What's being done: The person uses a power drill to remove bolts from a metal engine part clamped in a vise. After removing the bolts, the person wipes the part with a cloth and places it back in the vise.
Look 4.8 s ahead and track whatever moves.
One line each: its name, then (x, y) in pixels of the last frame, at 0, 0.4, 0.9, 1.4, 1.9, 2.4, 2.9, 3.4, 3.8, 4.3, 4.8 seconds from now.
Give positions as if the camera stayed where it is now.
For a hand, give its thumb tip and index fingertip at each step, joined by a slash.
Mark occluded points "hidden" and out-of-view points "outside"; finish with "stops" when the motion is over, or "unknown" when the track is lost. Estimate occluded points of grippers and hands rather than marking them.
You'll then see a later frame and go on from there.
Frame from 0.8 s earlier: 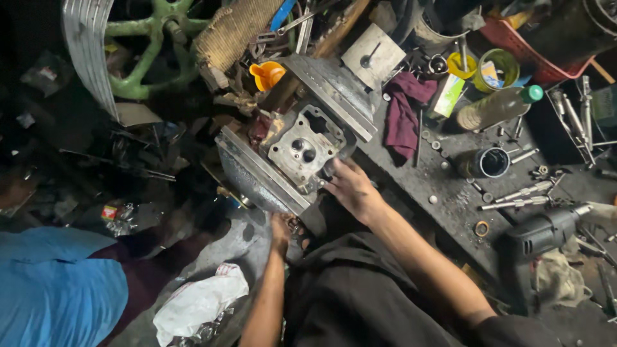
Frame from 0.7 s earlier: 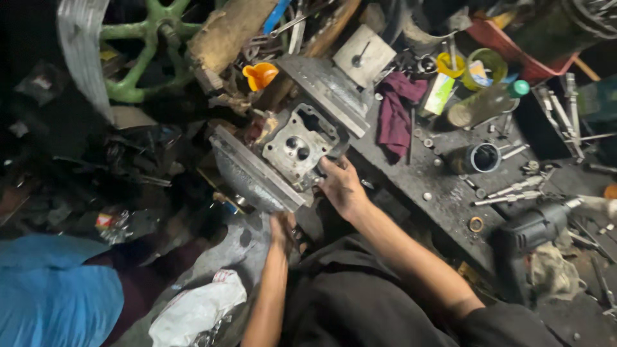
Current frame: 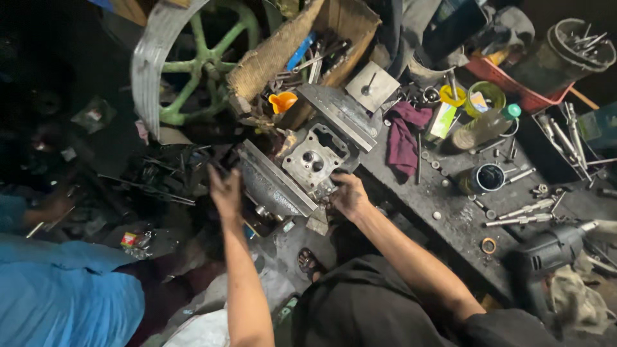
finned metal cylinder head: (314, 159) (354, 199) (399, 255) (413, 276) (423, 276) (422, 239) (381, 225) (343, 184) (339, 164) (322, 155) (321, 148)
steel vise handle: (234, 191) (290, 236) (295, 232) (295, 232) (295, 232) (295, 232) (295, 232) (295, 232) (295, 232) (295, 232) (260, 204)
left hand: (236, 169)/(227, 160) (308, 261)/(297, 245) (376, 279)/(380, 185) (459, 314)/(468, 242) (437, 305)/(463, 275) (386, 233)/(380, 185) (361, 258)/(353, 227) (349, 224)/(332, 210) (347, 201)/(333, 193) (332, 236)/(341, 232) (250, 185)/(267, 176)
right hand: (333, 176)/(326, 162) (372, 214)/(365, 197) (399, 281)/(373, 268) (399, 280)/(374, 269) (407, 257)/(384, 247) (431, 235)/(412, 224) (419, 172)/(399, 166) (383, 165)/(380, 154) (389, 154)/(385, 142) (348, 171)/(358, 154) (346, 165)/(361, 150)

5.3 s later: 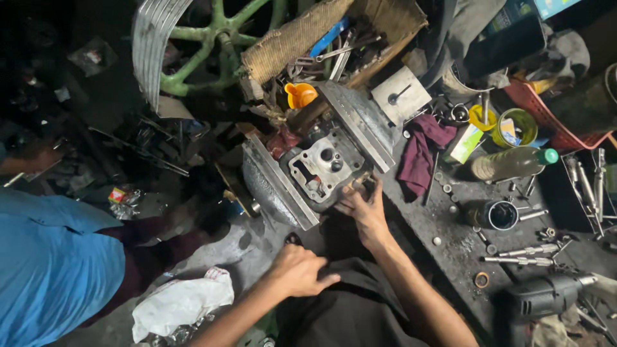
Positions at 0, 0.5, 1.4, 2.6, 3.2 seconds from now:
finned metal cylinder head: (326, 165) (327, 170) (328, 179) stops
maroon cloth: (421, 151) (421, 151) (395, 201) (374, 208) outside
steel vise handle: (285, 234) (301, 245) hidden hidden hidden
thin dark metal rod: (431, 178) (431, 178) (431, 178) (407, 240) hidden
left hand: (333, 280)/(313, 271) (311, 222)/(313, 213) (409, 189)/(432, 199) (371, 224)/(374, 215) outside/(323, 345)
right hand: (346, 191)/(363, 175) (353, 201)/(369, 177) (402, 250)/(418, 216) (409, 242)/(416, 220) (379, 335)/(376, 334)

